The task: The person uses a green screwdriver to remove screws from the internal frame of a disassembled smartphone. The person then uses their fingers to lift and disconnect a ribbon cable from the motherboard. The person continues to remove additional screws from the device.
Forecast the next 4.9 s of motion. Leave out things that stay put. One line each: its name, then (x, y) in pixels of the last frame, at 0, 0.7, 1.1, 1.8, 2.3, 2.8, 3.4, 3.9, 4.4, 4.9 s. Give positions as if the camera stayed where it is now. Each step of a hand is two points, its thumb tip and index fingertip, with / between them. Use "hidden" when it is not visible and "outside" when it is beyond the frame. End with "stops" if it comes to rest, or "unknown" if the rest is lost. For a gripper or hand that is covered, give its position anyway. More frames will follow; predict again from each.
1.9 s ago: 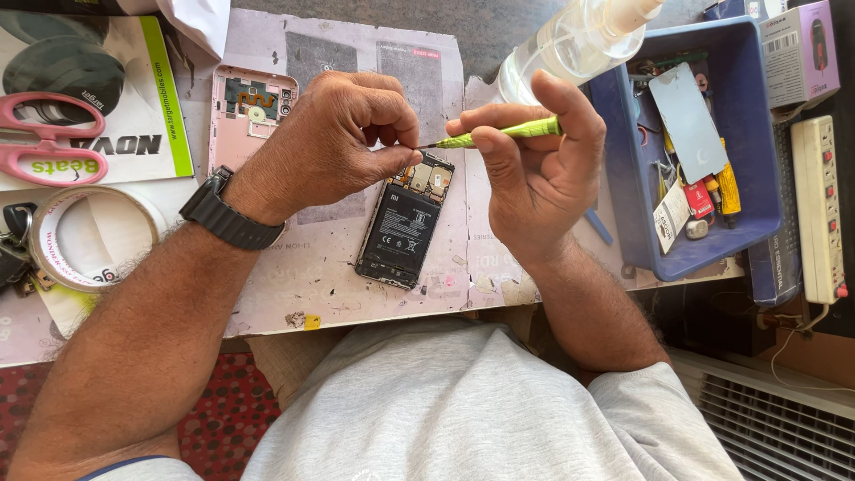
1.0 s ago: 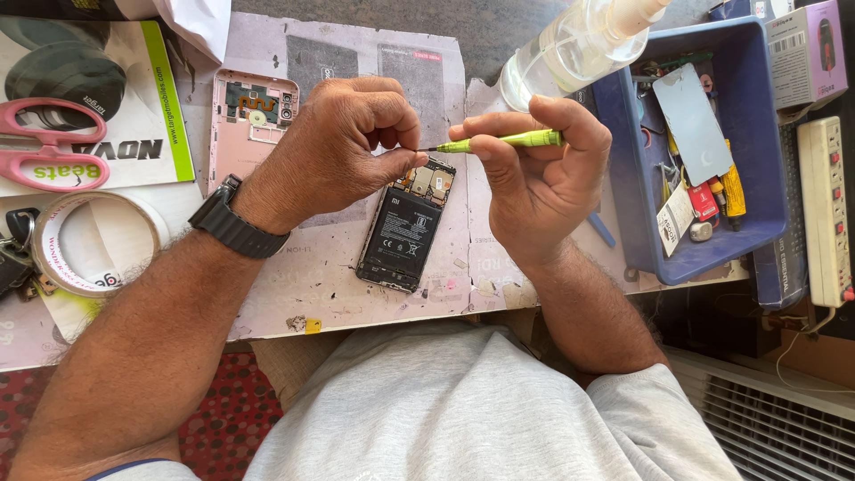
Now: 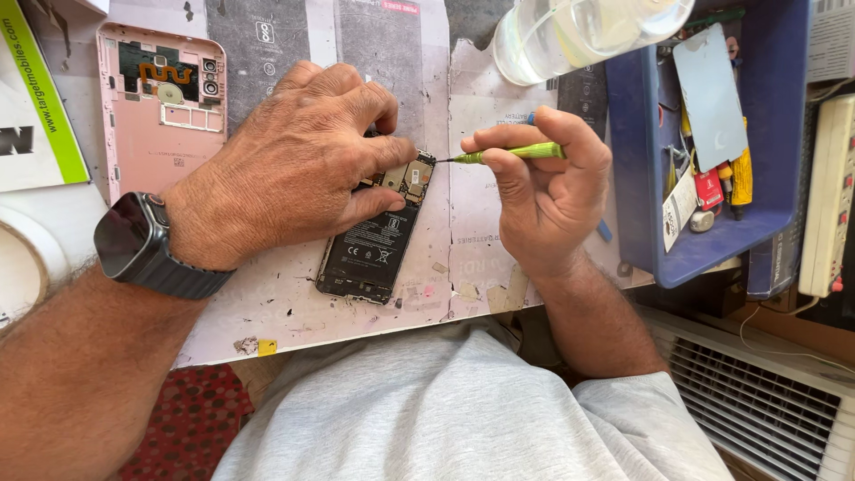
green screwdriver: (502, 155) (498, 154) (477, 193) (470, 203) (472, 198) (474, 201) (474, 205) (475, 191) (461, 209) (439, 219)
opened smartphone with black battery: (377, 227) (375, 224) (367, 246) (363, 261) (366, 259) (366, 259) (366, 261) (362, 264) (364, 275) (349, 281)
left hand: (400, 207)/(408, 159) (394, 209)/(408, 152) (367, 247)/(401, 175) (366, 260)/(398, 190) (370, 260)/(402, 187) (370, 259)/(402, 189) (370, 259)/(401, 190) (367, 264)/(407, 187) (370, 270)/(403, 199) (354, 283)/(388, 207)
right hand: (501, 159)/(543, 118) (477, 164)/(524, 107) (450, 197)/(471, 150) (454, 201)/(467, 162) (453, 194)/(469, 160) (452, 202)/(472, 161) (460, 198)/(470, 168) (464, 185)/(480, 149) (453, 206)/(467, 174) (420, 208)/(428, 174)

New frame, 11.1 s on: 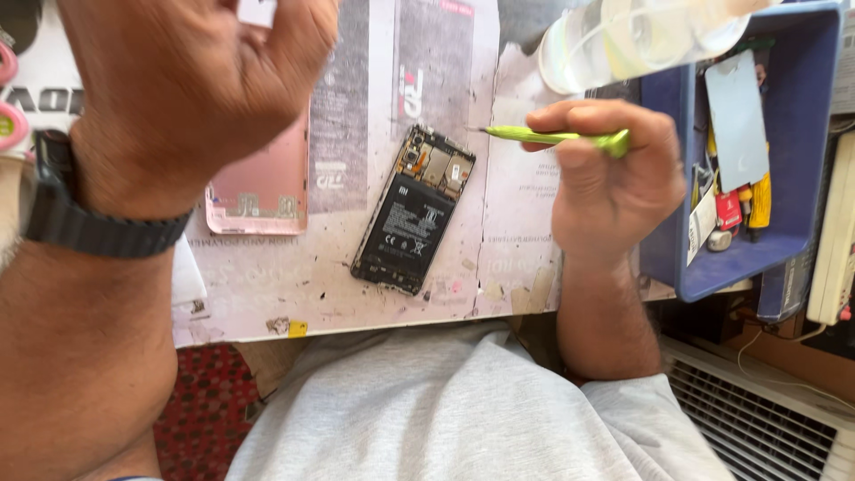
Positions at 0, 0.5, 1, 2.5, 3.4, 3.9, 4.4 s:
green screwdriver: (550, 136) (503, 125) (521, 122) (562, 87) (512, 77) (533, 83) (591, 168)
left hand: (296, 3)/(285, 26) (310, 3)/(310, 17) (327, 13)/(315, 29) outside/(340, 0) outside outside/(334, 3) (349, 153)/(309, 171)
right hand: (578, 148)/(582, 114) (513, 142)/(517, 110) (528, 129)/(541, 101) (558, 82)/(564, 64) (520, 92)/(522, 68) (560, 92)/(561, 66) (610, 170)/(610, 134)

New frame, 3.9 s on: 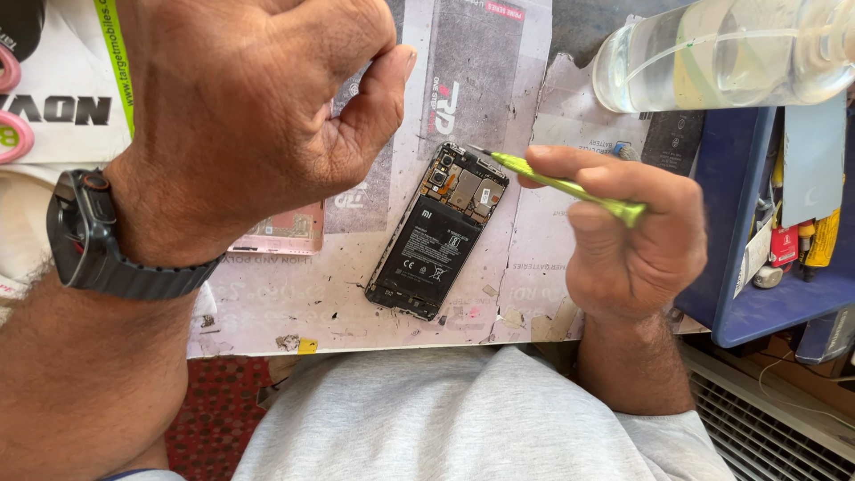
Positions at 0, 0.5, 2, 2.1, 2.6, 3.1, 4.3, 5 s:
green screwdriver: (561, 184) (618, 287) (608, 398) (649, 419) (699, 424) (648, 392) (310, 240) (395, 311)
opened smartphone with black battery: (438, 231) (438, 231) (512, 296) (510, 294) (450, 253) (466, 311) (463, 390) (463, 390)
pink phone back cover: (283, 220) (283, 220) (283, 220) (283, 220) (283, 220) (283, 220) (304, 223) (327, 246)
left hand: (355, 64)/(334, 88) (332, 297)/(286, 317) (510, 411)/(490, 356) (497, 373)/(498, 346) (443, 321)/(428, 307) (460, 364)/(439, 361) (353, 309)/(264, 293) (302, 309)/(278, 302)
right hand: (592, 202)/(596, 170) (639, 301)/(646, 252) (538, 395)/(581, 364) (572, 409)/(624, 384) (640, 405)/(672, 385) (605, 394)/(641, 358) (311, 273)/(322, 249) (393, 337)/(394, 314)

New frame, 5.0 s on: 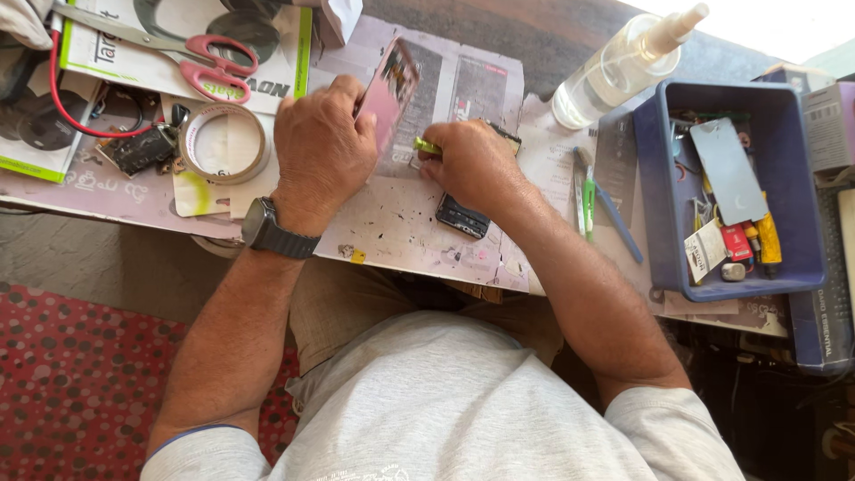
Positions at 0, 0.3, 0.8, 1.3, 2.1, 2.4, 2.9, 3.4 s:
green screwdriver: (426, 147) (436, 143) (435, 125) (439, 102) (543, 150) (552, 159) (528, 163) (532, 158)
pink phone back cover: (387, 99) (406, 96) (295, 61) (380, 124) (381, 116) stops
SIM card tray: hidden hidden (418, 136) (419, 127) (369, 109) stops
left hand: (370, 112)/(358, 101) (380, 105)/(372, 119) (253, 64)/(254, 42) (352, 125)/(343, 86) (247, 128)/(231, 114) (264, 136)/(255, 115) (306, 156)/(302, 122) (318, 151)/(320, 153)
right hand: (423, 171)/(425, 154) (432, 164)/(435, 146) (426, 147)/(427, 138) (424, 125)/(425, 113) (524, 157)/(533, 154) (534, 172)/(553, 154) (523, 174)/(535, 157) (532, 169)/(537, 150)

